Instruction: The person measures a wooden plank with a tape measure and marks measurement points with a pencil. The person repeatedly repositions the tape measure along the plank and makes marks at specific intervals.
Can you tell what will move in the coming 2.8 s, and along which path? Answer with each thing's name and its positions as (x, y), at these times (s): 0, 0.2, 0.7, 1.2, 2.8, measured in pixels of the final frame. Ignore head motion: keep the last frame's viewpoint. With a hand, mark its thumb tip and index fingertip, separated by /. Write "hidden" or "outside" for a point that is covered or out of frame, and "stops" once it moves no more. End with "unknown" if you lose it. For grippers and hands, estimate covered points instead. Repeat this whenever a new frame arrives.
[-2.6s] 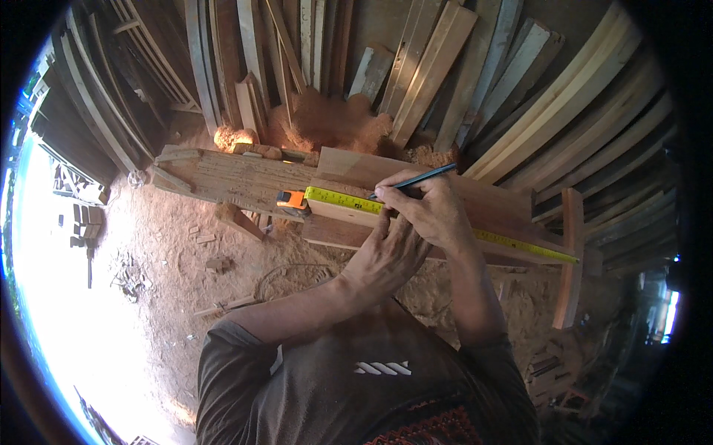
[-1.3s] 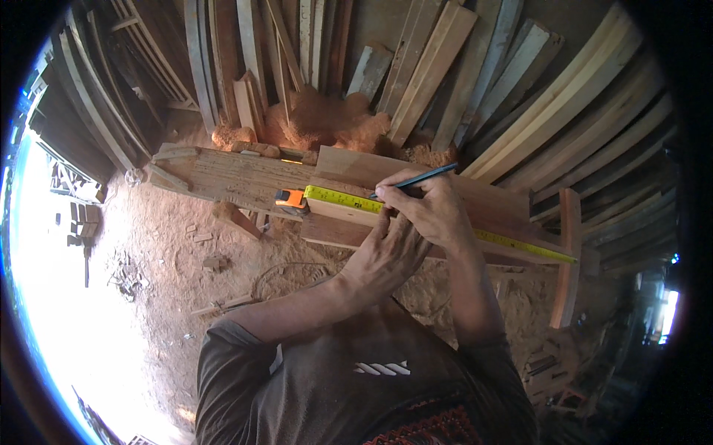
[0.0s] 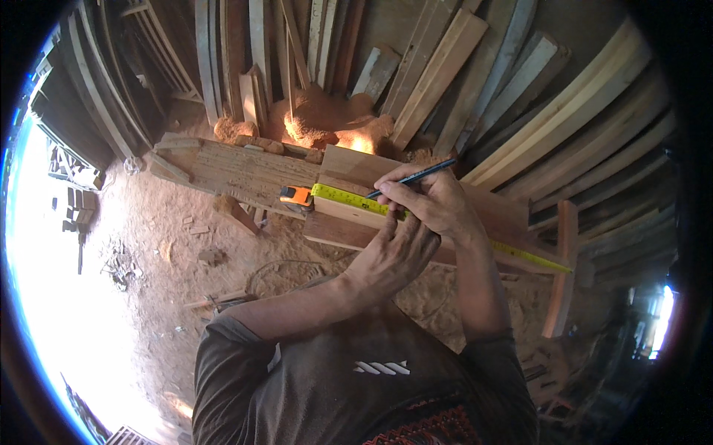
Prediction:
blue and black pencil: (411, 178) (408, 177) (400, 172) (389, 167) (382, 162)
right hand: (385, 188)/(380, 187) (382, 187)/(377, 187) (373, 184)/(367, 182) (362, 179)/(358, 176) (356, 174)/(350, 172)

